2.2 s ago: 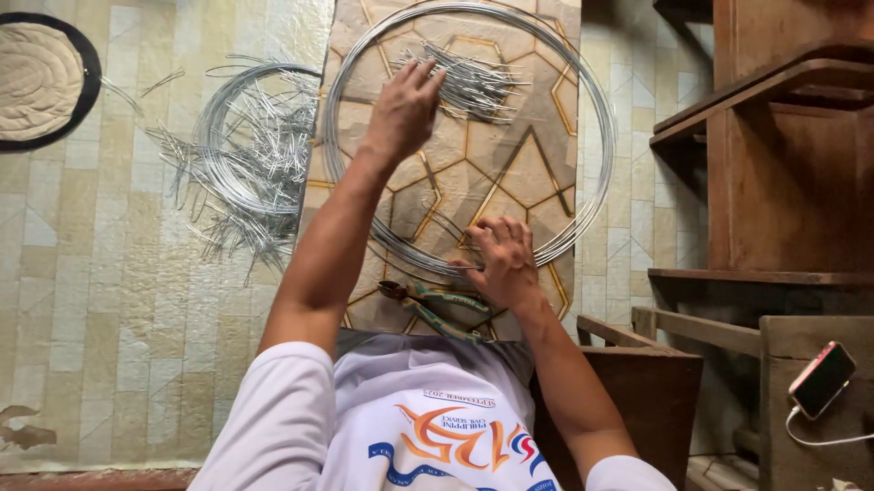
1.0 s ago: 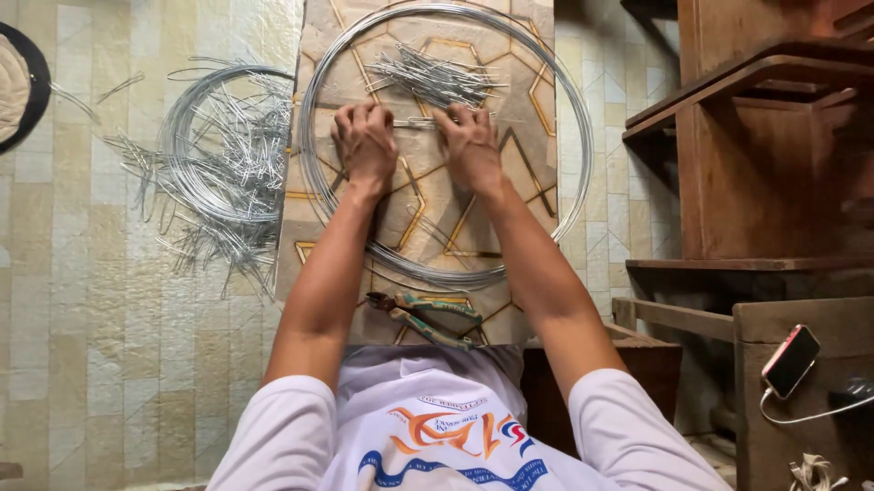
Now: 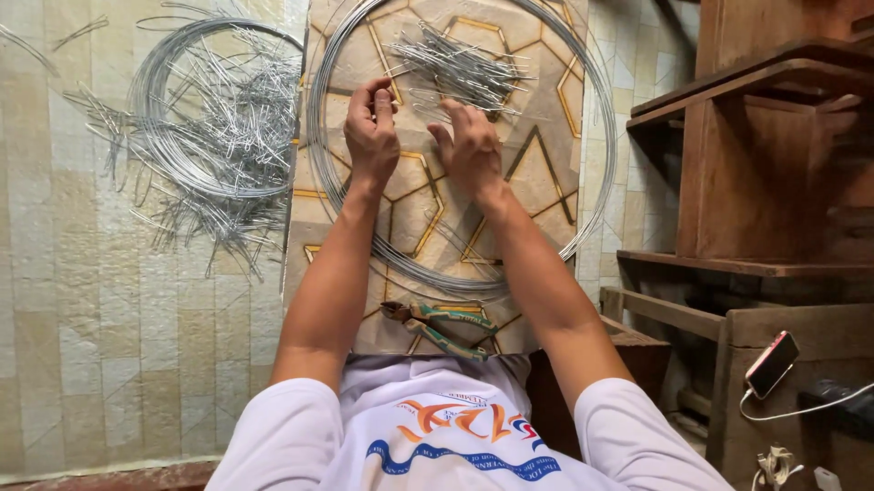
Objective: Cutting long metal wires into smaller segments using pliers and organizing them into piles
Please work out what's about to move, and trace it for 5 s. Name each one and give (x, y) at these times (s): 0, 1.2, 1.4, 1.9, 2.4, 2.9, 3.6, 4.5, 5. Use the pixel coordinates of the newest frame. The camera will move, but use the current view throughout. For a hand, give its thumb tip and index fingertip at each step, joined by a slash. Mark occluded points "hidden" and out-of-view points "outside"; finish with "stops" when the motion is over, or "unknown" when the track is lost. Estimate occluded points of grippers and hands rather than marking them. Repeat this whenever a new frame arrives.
small bundle of cut wires: (407, 112) (437, 120) (440, 122) (431, 123) (415, 119) (426, 124) (417, 131) (407, 141) (414, 144)
left hand: (382, 91)/(391, 83) (424, 105)/(436, 93) (431, 111)/(436, 94) (416, 104)/(421, 98) (383, 94)/(390, 86) (411, 102)/(419, 93) (405, 103)/(414, 90) (378, 94)/(398, 96) (390, 95)/(424, 95)
right hand: (431, 124)/(445, 102) (450, 127)/(444, 121) (442, 133)/(446, 131) (442, 144)/(442, 144) (496, 173)/(485, 168) (435, 130)/(433, 104) (420, 139)/(422, 132) (464, 152)/(468, 153) (454, 157)/(453, 152)

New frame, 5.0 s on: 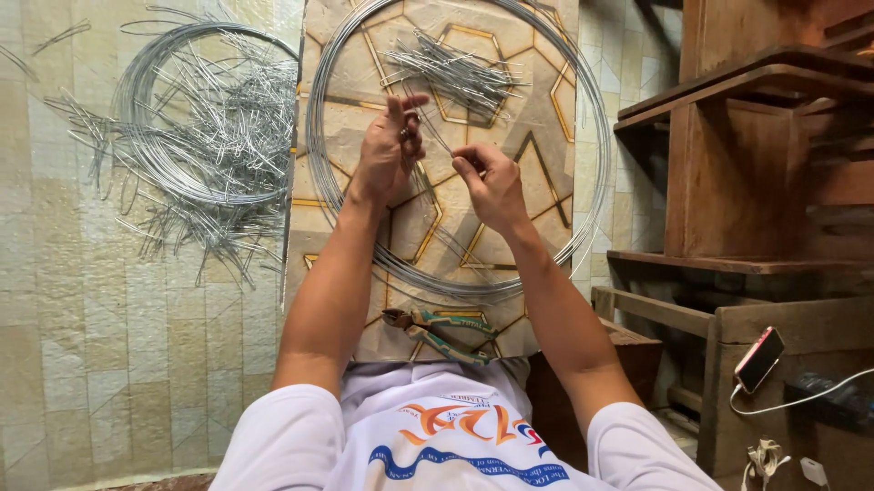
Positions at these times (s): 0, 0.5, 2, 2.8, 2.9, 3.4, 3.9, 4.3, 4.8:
left hand: (390, 99)/(423, 98) (390, 98)/(409, 86) (402, 111)/(412, 95) (412, 109)/(433, 101) (412, 110)/(433, 103) (408, 105)/(434, 97) (405, 106)/(424, 105) (408, 106)/(435, 97) (413, 108)/(442, 97)
right hand: (454, 160)/(452, 154) (477, 146)/(472, 140) (492, 149)/(481, 154) (441, 156)/(436, 151) (436, 157)/(432, 152) (447, 161)/(444, 170) (446, 159)/(444, 157) (429, 164)/(431, 165) (439, 167)/(440, 170)

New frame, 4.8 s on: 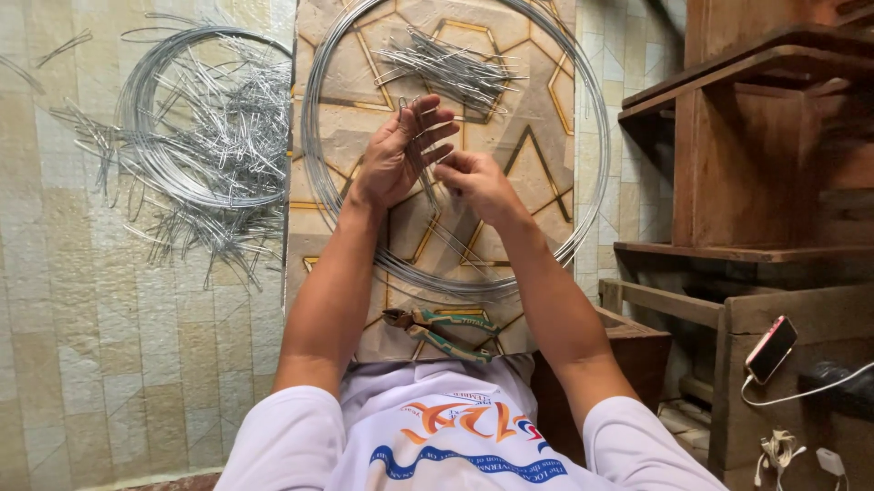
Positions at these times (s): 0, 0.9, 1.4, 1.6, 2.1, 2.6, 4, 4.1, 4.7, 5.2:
left hand: (406, 109)/(435, 97) (394, 102)/(410, 109) (388, 99)/(403, 109) (387, 102)/(405, 107) (390, 101)/(415, 101) (394, 101)/(416, 106) (398, 98)/(413, 113) (396, 99)/(414, 114) (384, 93)/(401, 117) (384, 99)/(405, 113)
right hand: (435, 167)/(436, 170) (425, 87)/(431, 56) (403, 57)/(400, 54) (459, 26)/(454, 9) (399, 110)/(403, 103) (447, 110)/(455, 104) (463, 144)/(459, 152) (454, 148)/(450, 157) (460, 201)/(459, 191) (505, 199)/(499, 187)

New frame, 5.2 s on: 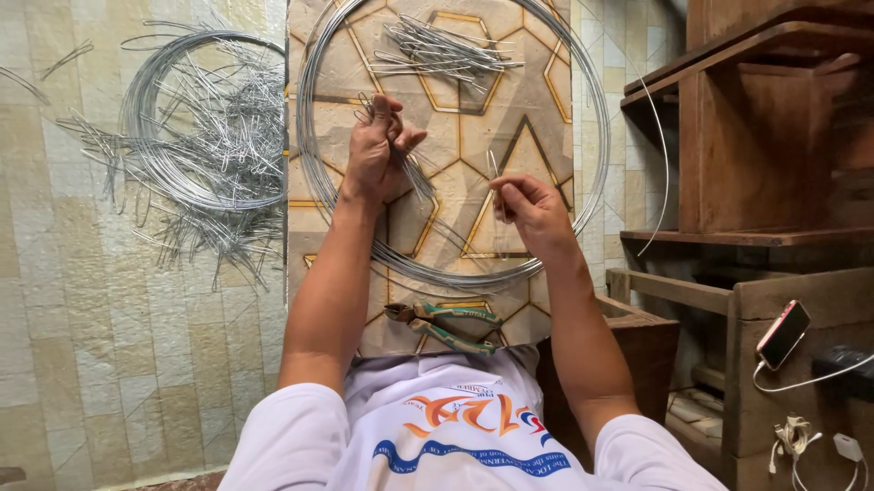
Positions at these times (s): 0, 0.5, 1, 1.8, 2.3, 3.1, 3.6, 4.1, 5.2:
pile of cut wire segments: (442, 52) (442, 52) (442, 52) (442, 52) (442, 52) (449, 102) (458, 109) stops
left hand: (375, 95)/(398, 108) (367, 92)/(393, 111) (345, 101)/(392, 108) (365, 93)/(388, 111) (347, 90)/(375, 112) (355, 86)/(377, 111) (363, 88)/(389, 105) (370, 92)/(392, 111) (346, 99)/(381, 105)
right hand: (501, 191)/(495, 179) (468, 173)/(471, 158) (429, 152)/(430, 140) (406, 169)/(418, 168) (415, 141)/(423, 146) (456, 118)/(460, 108) (482, 113)/(467, 120) (429, 139)/(433, 126) (426, 146)/(426, 134)

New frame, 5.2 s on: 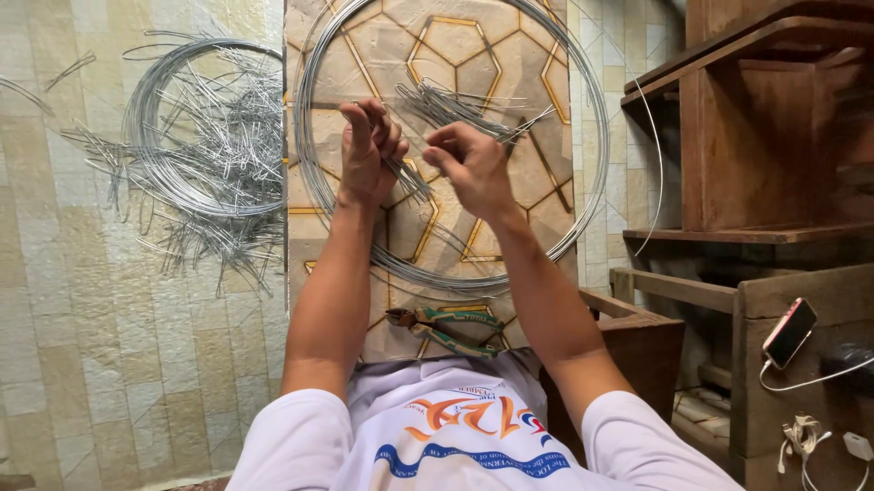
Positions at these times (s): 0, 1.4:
left hand: (344, 107)/(380, 112) (359, 98)/(387, 118)
right hand: (425, 152)/(425, 139) (491, 155)/(482, 140)

